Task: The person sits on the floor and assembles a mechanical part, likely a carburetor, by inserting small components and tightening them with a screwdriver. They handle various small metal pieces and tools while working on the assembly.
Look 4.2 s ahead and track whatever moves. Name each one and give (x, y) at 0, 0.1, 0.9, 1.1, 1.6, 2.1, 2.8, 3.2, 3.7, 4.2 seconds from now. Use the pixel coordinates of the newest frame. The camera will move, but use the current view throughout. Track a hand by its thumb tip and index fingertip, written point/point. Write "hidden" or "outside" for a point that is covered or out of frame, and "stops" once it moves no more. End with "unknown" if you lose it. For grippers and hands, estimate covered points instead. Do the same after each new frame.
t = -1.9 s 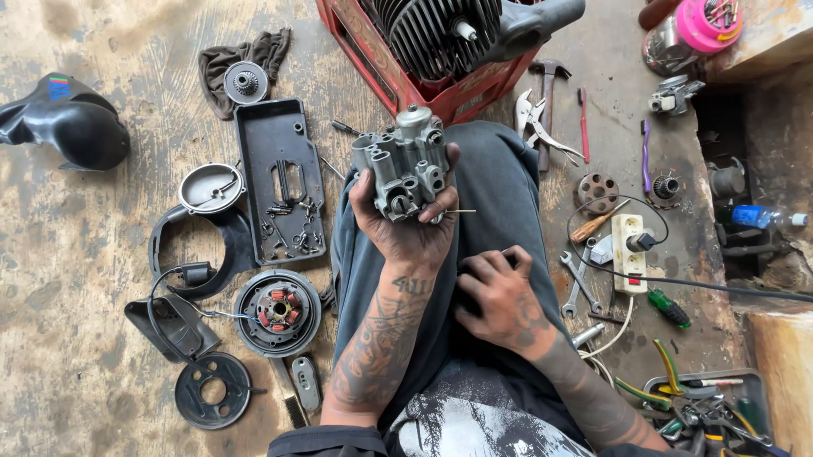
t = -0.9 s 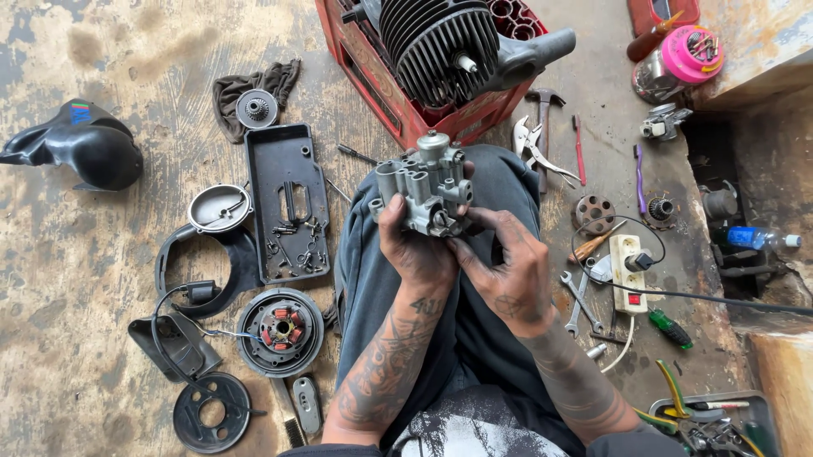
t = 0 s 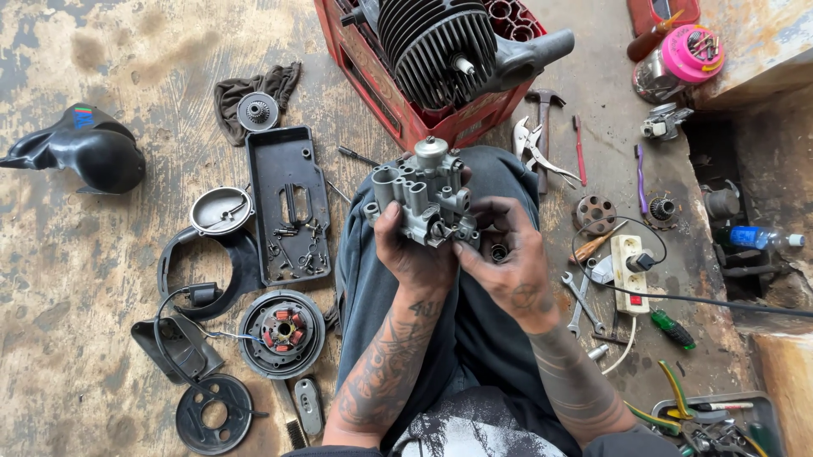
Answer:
grey metal carburetor body: (422, 192) (421, 195) (452, 203) (452, 206) (458, 211) (479, 204) (488, 216) (479, 212) (484, 214) (489, 215)
small metal throttle cover with rod: (465, 232) (471, 237) (507, 186) (510, 192) (513, 196) (531, 206) (540, 228) (532, 223) (524, 217) (529, 217)
left hand: (397, 207)/(411, 160) (390, 206)/(410, 158) (416, 205)/(452, 167) (413, 206)/(455, 166) (422, 203)/(465, 175) (446, 194)/(486, 183) (450, 205)/(482, 192) (443, 204)/(477, 194) (429, 218)/(497, 212) (466, 286)/(467, 256)
right hand: (455, 245)/(473, 212) (467, 249)/(470, 220) (516, 198)/(526, 185) (519, 202)/(524, 194) (522, 204)/(522, 183) (549, 188)/(531, 180) (495, 251)/(511, 167) (483, 245)/(496, 168) (487, 253)/(499, 171) (495, 250)/(501, 171)

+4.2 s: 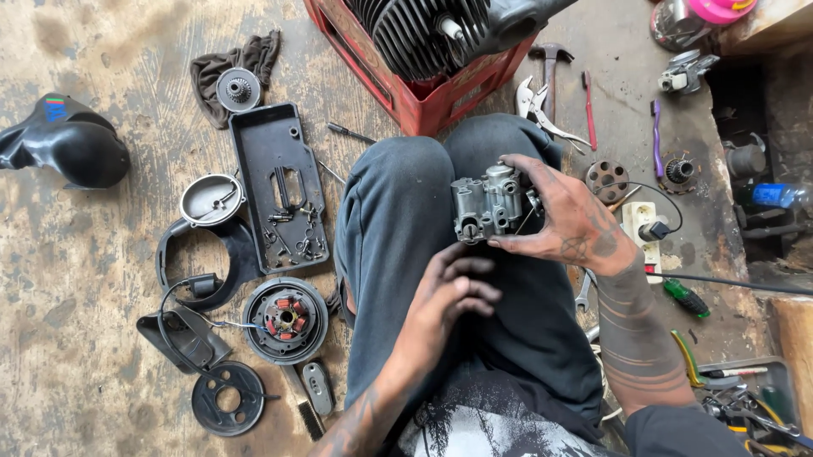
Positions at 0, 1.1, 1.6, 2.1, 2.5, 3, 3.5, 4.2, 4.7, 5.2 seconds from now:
small metal throttle cover with rod: (532, 203) (506, 278) (452, 258) (495, 328) (483, 295) (536, 264) (536, 250) (568, 261) (570, 253) (537, 247)
metal coil spring: hidden hidden (550, 255) (498, 265) (460, 255) (442, 223) (471, 218) (499, 250) (479, 234) (511, 239)
left hand: (465, 283)/(466, 246) (497, 317)/(480, 282) (431, 276)/(410, 267) (476, 305)/(489, 274) (471, 275)/(470, 254) (455, 239)/(445, 221) (478, 236)/(484, 203) (498, 269)/(502, 246) (486, 246)/(497, 217) (503, 243)/(518, 221)
right hand: (495, 241)/(500, 153) (514, 309)/(498, 240) (540, 279)/(551, 218) (485, 295)/(484, 259) (508, 315)/(523, 247) (511, 271)/(531, 245) (530, 272)/(537, 229) (582, 256)/(552, 247) (567, 275)/(562, 229) (521, 270)/(535, 226)

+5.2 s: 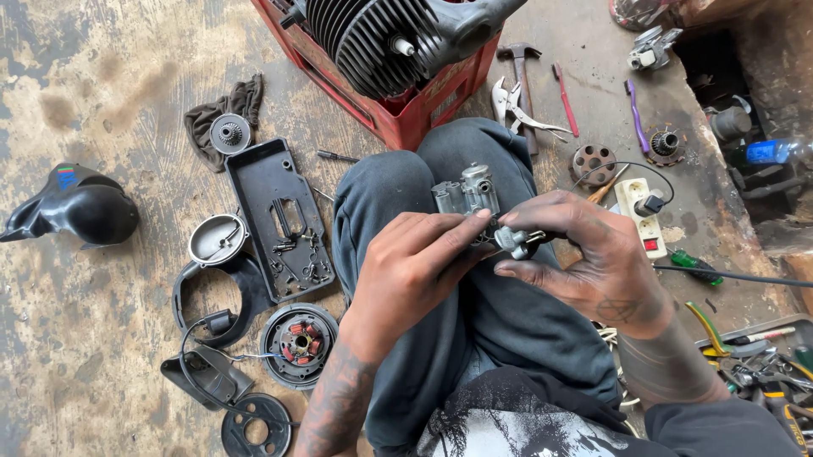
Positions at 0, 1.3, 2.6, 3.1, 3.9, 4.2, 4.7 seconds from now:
small metal throttle cover with rod: (512, 240) (540, 237) (553, 258) (553, 266) (553, 278) stops
metal coil spring: (484, 236) (504, 238) (518, 259) (519, 268) stops
left hand: (478, 241)/(487, 218) (494, 260)/(496, 231) (496, 294)/(512, 271) (497, 293)/(517, 281) (485, 302)/(504, 285) (487, 300)/(508, 286) (498, 300)/(527, 278)
right hand: (501, 265)/(507, 219) (532, 269)/(540, 222) (546, 291)/(561, 240) (543, 299)/(553, 239) (547, 312)/(548, 257) (548, 313)/(549, 256) (543, 307)/(549, 253)

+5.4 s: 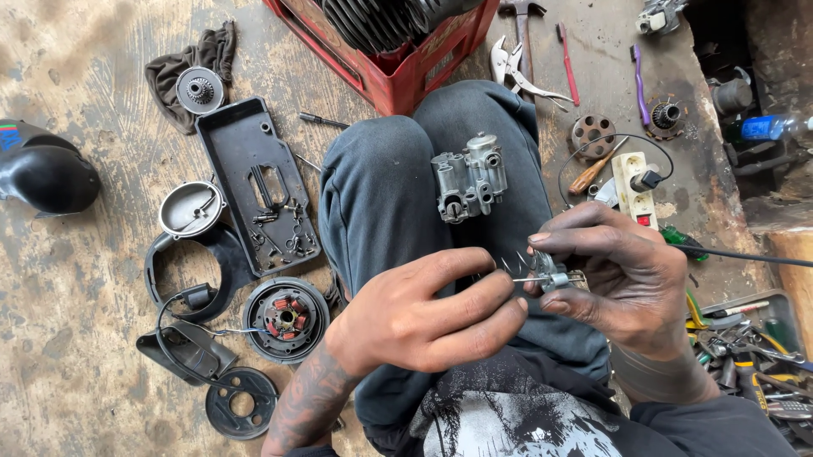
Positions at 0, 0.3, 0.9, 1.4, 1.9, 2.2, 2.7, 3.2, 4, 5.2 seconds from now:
grey metal carburetor body: (469, 179) (469, 179) (469, 179) (469, 179) (469, 179) (469, 179) (469, 179) (469, 179) (466, 168) (455, 167)
small metal throttle cover with rod: (549, 274) (548, 281) (539, 286) (547, 291) (545, 287) (543, 287) (551, 269) (539, 234) (493, 194) (471, 188)
metal coil spring: (516, 267) (513, 270) (493, 273) (504, 280) (509, 279) (513, 279) (513, 256) (504, 224) (461, 198) (449, 194)
left hand: (503, 303)/(519, 300) (502, 308)/(520, 308) (490, 315)/(491, 248) (481, 306)/(490, 273) (482, 293)/(491, 278) (478, 294)/(497, 275) (482, 278)/(481, 227) (443, 236)/(444, 190) (451, 225)/(449, 206) (443, 228)/(446, 208)
right hand: (541, 305)/(542, 247) (538, 313)/(543, 259) (529, 326)/(533, 273) (543, 334)/(542, 275) (539, 334)/(535, 267) (537, 330)/(532, 269) (541, 304)/(546, 247) (519, 262)/(528, 215) (486, 221)/(494, 184) (458, 209)/(470, 176)

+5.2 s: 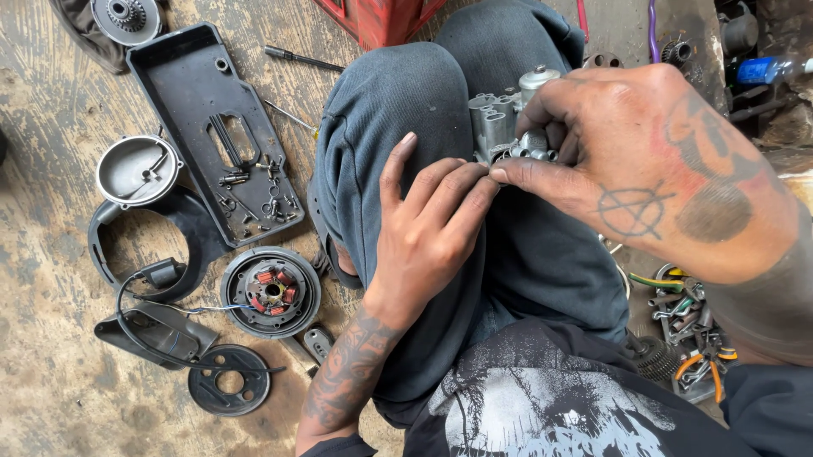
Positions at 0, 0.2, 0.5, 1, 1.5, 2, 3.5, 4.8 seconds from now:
small metal throttle cover with rod: (533, 147) (531, 146) (529, 145) (529, 160) (526, 201) (527, 215) (504, 202) (507, 197)
metal coil spring: (504, 155) (505, 156) (506, 158) (508, 162) (506, 171) (510, 186) hidden hidden
left hand: (489, 194)/(495, 171) (490, 193)/(491, 167) (488, 196)/(491, 172) (487, 195)/(487, 175) (485, 198)/(488, 170) (489, 204)/(497, 163) (477, 237)/(471, 180) (480, 230)/(495, 182)
right hand: (517, 174)/(532, 132) (518, 172)/(531, 131) (504, 166)/(525, 131) (502, 177)/(528, 148) (514, 213)/(525, 175) (515, 233)/(519, 191) (508, 210)/(500, 171) (518, 191)/(495, 163)

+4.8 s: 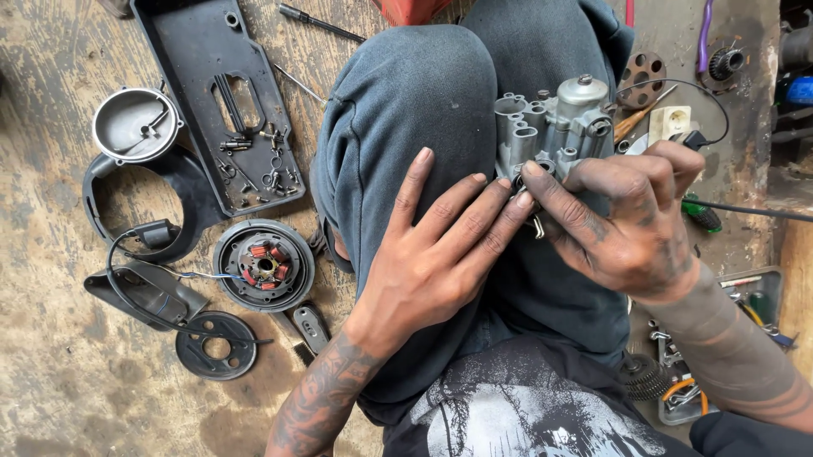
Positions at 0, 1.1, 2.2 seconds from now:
grey metal carburetor body: (554, 129) (552, 129) (526, 143)
small metal throttle cover with rod: (533, 207) (518, 191) (504, 203)
left hand: (500, 239)/(525, 192) (499, 223)/(518, 191) (476, 228)/(485, 196)
right hand: (544, 200)/(525, 169) (521, 198)/(517, 181) (500, 208)/(506, 180)

